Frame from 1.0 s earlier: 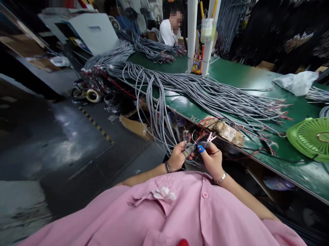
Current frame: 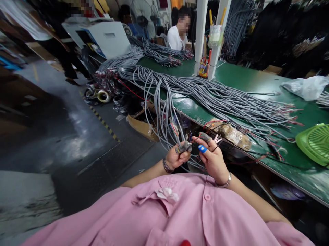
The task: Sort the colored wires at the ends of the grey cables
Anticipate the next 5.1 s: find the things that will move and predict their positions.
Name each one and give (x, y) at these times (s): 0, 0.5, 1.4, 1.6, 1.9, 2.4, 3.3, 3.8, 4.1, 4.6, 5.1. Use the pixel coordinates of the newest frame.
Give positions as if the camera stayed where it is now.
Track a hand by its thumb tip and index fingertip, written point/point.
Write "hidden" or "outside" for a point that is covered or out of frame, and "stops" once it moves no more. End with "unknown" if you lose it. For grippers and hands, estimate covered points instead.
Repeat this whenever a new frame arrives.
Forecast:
bunch of grey cables with colored wire ends: (181, 142) (184, 149) (201, 140) (203, 141) (205, 144) (207, 148) (197, 153) (204, 142) (206, 142) (208, 144) (195, 156)
left hand: (167, 145)/(169, 150) (171, 154)/(171, 157) (188, 144)/(188, 143) (190, 143)/(189, 143) (190, 146)/(187, 148) (191, 149)/(188, 151) (183, 155)/(182, 154) (189, 144)/(189, 143) (190, 144)/(190, 145) (191, 146)/(190, 147) (180, 156)/(179, 157)
right hand: (180, 146)/(181, 136) (180, 156)/(179, 158) (203, 139)/(197, 146) (203, 138)/(197, 144) (204, 135)/(199, 143) (204, 136)/(199, 142) (201, 146)/(197, 154) (201, 138)/(198, 143) (204, 135)/(199, 142) (207, 136)/(198, 142) (201, 147)/(195, 151)

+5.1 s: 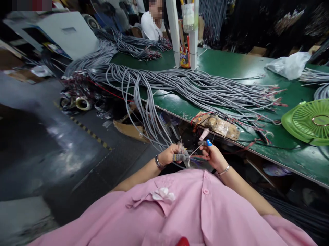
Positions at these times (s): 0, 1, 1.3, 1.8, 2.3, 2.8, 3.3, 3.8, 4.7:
bunch of grey cables with colored wire ends: (182, 152) (176, 146) (178, 145) (168, 142) (180, 148) (178, 144) (180, 145) (183, 150) (191, 135)
left hand: (165, 156)/(166, 157) (161, 153)/(159, 152) (163, 151)/(160, 150) (154, 144)/(153, 149) (160, 154)/(160, 150) (160, 148)/(159, 151) (163, 151)/(164, 153) (165, 155)/(165, 157) (175, 138)/(175, 141)
right hand: (188, 142)/(183, 147) (170, 156)/(176, 157) (163, 154)/(169, 161) (178, 155)/(172, 149) (175, 151)/(176, 155) (181, 151)/(179, 155) (170, 158)/(166, 150) (183, 145)/(186, 152) (189, 128)/(185, 136)

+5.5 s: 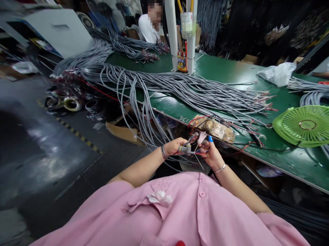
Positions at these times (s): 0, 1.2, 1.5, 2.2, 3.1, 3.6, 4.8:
bunch of grey cables with colored wire ends: (188, 146) (186, 145) (186, 145) (171, 140) (172, 143) (171, 145) (173, 147)
left hand: (170, 150)/(169, 152) (169, 148)/(168, 150) (168, 150)/(168, 152) (151, 144)/(155, 145) (154, 146)/(157, 148) (150, 150)/(154, 152) (152, 153)/(155, 155)
right hand: (191, 136)/(184, 143) (185, 133)/(181, 137) (188, 133)/(181, 137) (183, 152)/(180, 153) (167, 155)/(168, 158) (170, 149)/(168, 148) (176, 146)/(174, 145)

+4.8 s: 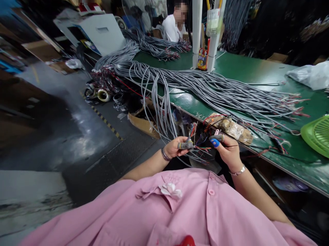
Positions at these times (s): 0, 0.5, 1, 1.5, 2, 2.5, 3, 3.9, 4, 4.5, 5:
bunch of grey cables with colored wire ends: (189, 142) (191, 143) (190, 143) (190, 142) (188, 140) (189, 142) (187, 141) (187, 136) (186, 136) (186, 136) (184, 139)
left hand: (169, 145)/(171, 148) (172, 146)/(173, 149) (172, 146)/(172, 147) (171, 144)/(173, 145) (169, 141)/(171, 143) (169, 145)/(172, 146) (170, 144)/(171, 147) (172, 138)/(169, 141) stops
right hand: (193, 141)/(191, 140) (198, 142)/(197, 143) unknown

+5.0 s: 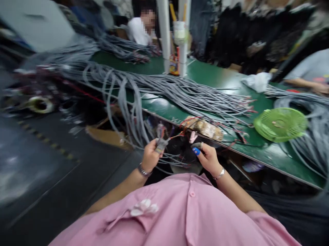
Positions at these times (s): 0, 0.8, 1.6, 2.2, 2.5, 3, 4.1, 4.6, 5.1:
bunch of grey cables with colored wire ends: (161, 142) (164, 145) (166, 134) (173, 140) (172, 140) (178, 159) (170, 141) (178, 146) (175, 143)
small black wire cutters: (241, 136) (248, 138) (246, 144) (193, 143) (193, 144) (204, 154) (235, 132) (233, 136) (233, 136)
left hand: (147, 143)/(146, 145) (155, 143)/(153, 142) (151, 138)/(151, 141) (159, 145)/(159, 148) (157, 146)/(157, 149) (159, 162)/(159, 163) (155, 143)/(158, 152) (164, 151)/(163, 160) (156, 148)/(158, 152)
right hand: (178, 149)/(175, 149) (225, 135)/(226, 132) (228, 154)/(233, 143) (175, 149)/(171, 147) (175, 153)/(172, 147) (189, 162)/(187, 157) (220, 137)/(225, 137) (170, 152)/(170, 145) (160, 142)/(164, 138)

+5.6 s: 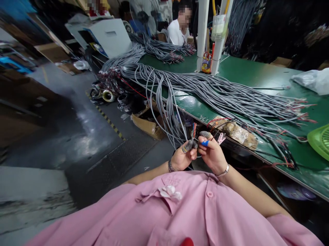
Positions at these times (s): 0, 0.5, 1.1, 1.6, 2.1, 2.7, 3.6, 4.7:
bunch of grey cables with colored wire ends: (193, 141) (194, 145) (192, 144) (197, 146) (193, 146) (199, 152) (201, 150) (203, 154)
left hand: (171, 140)/(174, 146) (173, 147)/(175, 149) (171, 147)/(174, 149) (176, 149)/(178, 146) (171, 140)/(172, 139) (181, 157)/(180, 162) (182, 154)/(181, 152) (182, 154)/(180, 156)
right hand: (183, 142)/(186, 137) (177, 139)/(180, 135) (178, 141)/(179, 138) (179, 149)/(179, 151) (180, 151)/(181, 153) (184, 157)/(182, 159) (208, 160)/(206, 155) (200, 153)/(205, 157)

